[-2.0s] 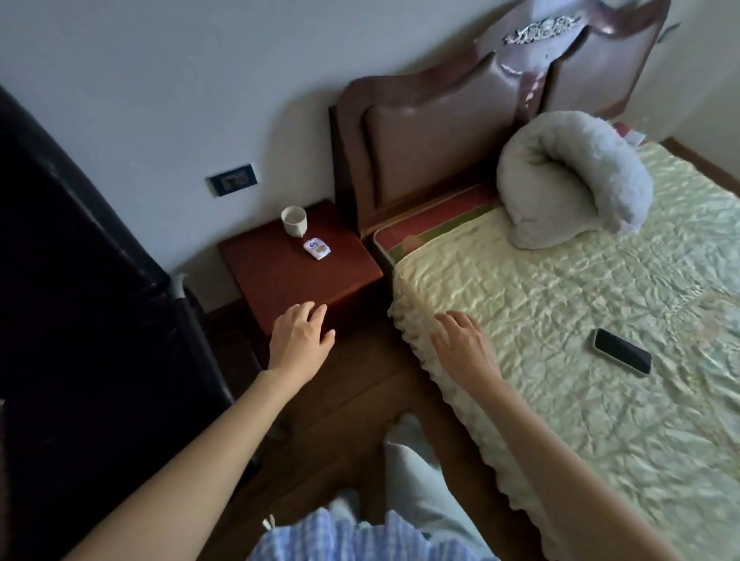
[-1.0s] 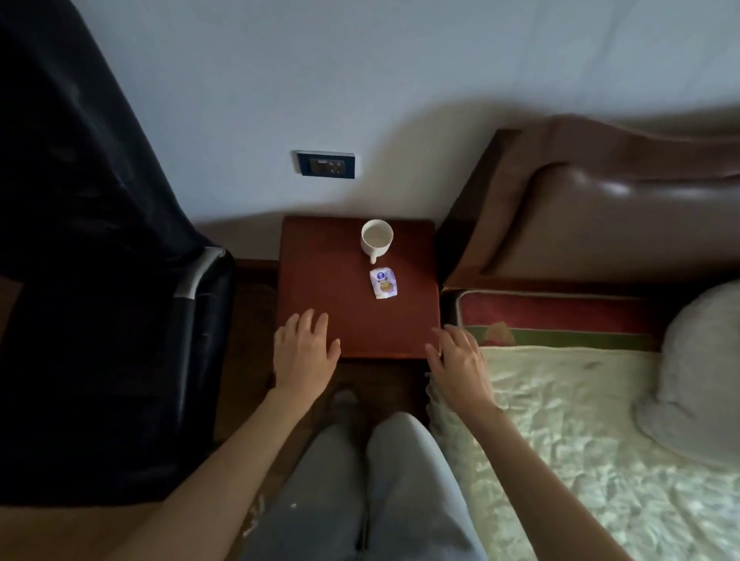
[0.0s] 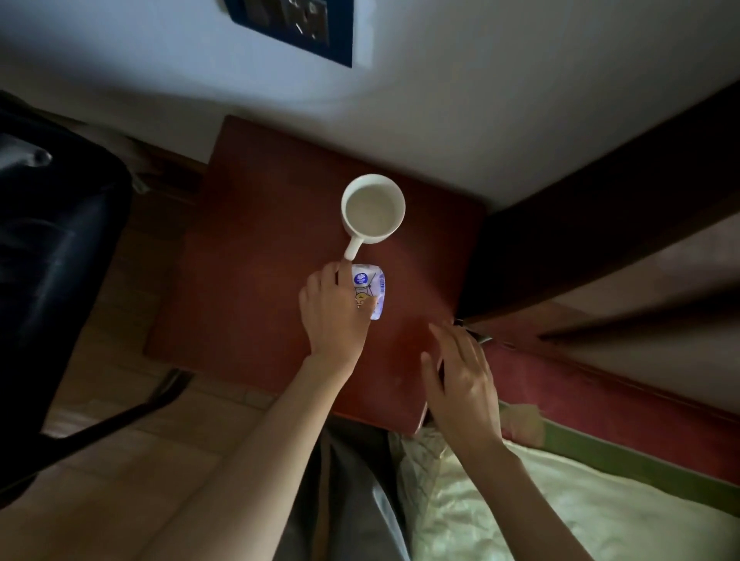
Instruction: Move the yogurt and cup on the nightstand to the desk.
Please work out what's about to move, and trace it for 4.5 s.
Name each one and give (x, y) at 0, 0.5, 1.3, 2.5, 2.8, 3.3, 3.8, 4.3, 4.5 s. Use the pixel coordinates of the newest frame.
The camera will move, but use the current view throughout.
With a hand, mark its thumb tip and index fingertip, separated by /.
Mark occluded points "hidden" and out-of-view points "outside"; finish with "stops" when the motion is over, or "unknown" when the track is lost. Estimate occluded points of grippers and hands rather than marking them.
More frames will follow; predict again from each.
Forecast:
small purple and white yogurt pouch: (368, 290) (328, 319) (221, 327) hidden hidden hidden hidden hidden hidden
white cup with handle: (372, 211) (372, 211) (373, 206) outside hidden hidden hidden hidden hidden
left hand: (369, 301)/(346, 279) (324, 322)/(318, 303) (213, 329)/(209, 302) unknown
right hand: (429, 353)/(432, 328) (380, 307)/(389, 282) (333, 243)/(345, 243) unknown

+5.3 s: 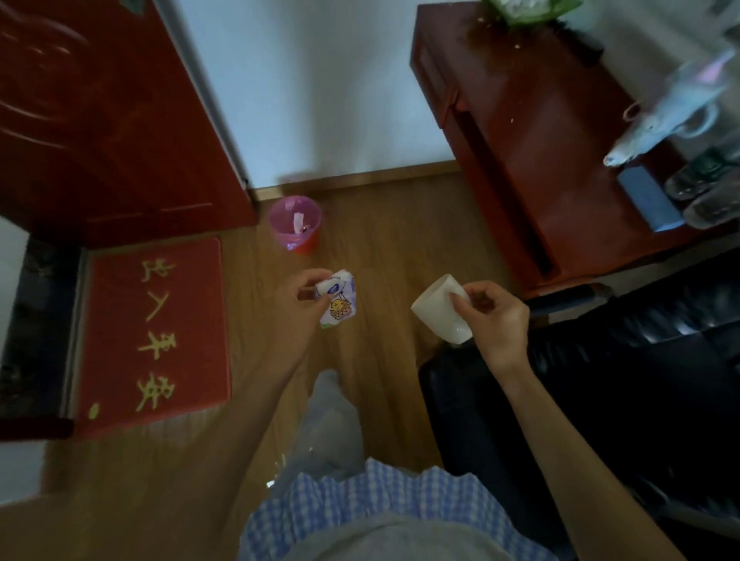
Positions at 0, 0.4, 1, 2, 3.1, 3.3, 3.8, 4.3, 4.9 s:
small purple and white yogurt pouch: (338, 298) (346, 152) (443, 53) (578, 39) (622, 99) (617, 90) stops
white cup with handle: (444, 310) (435, 198) (503, 118) (596, 95) (618, 124) (619, 119) (606, 91) (616, 72) (627, 75)
left hand: (326, 300)/(332, 279) (342, 172)/(349, 153) (430, 89)/(441, 74) (560, 81)/(575, 75) (604, 130)/(617, 130) (603, 123)/(615, 122) (535, 109)/(546, 101) (521, 112)/(534, 103) (521, 113)/(535, 104)
right hand: (452, 297)/(458, 293) (449, 185)/(452, 185) (513, 110)/(518, 112) (606, 95)/(611, 95) (622, 128)/(626, 126) (622, 123)/(628, 120) (619, 89)/(621, 92) (634, 63)/(632, 73) (636, 71)/(635, 79)

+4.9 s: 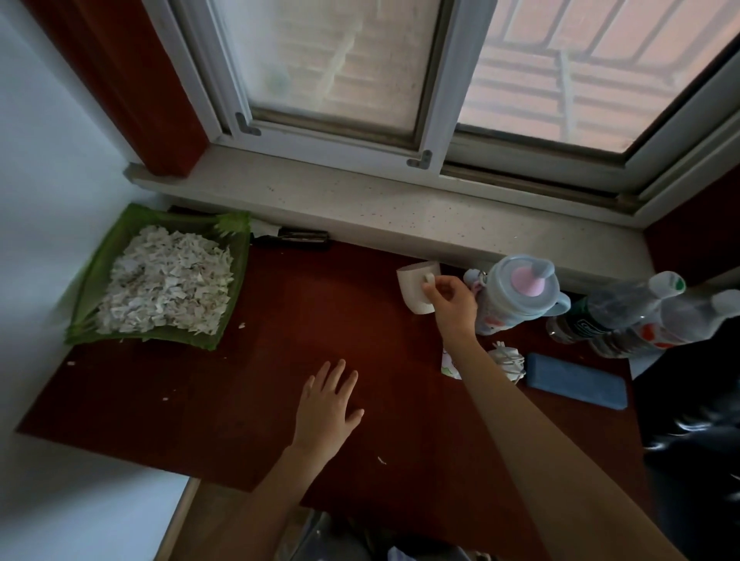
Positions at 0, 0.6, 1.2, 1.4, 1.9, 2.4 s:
white cup with handle: (419, 287) (430, 305) (430, 310) (428, 304) (423, 286) (422, 281)
right hand: (426, 282)/(429, 283) (423, 335)/(428, 339) (422, 338)/(425, 339) (420, 330)/(423, 333) (414, 309)/(415, 314) (415, 305)/(419, 308)

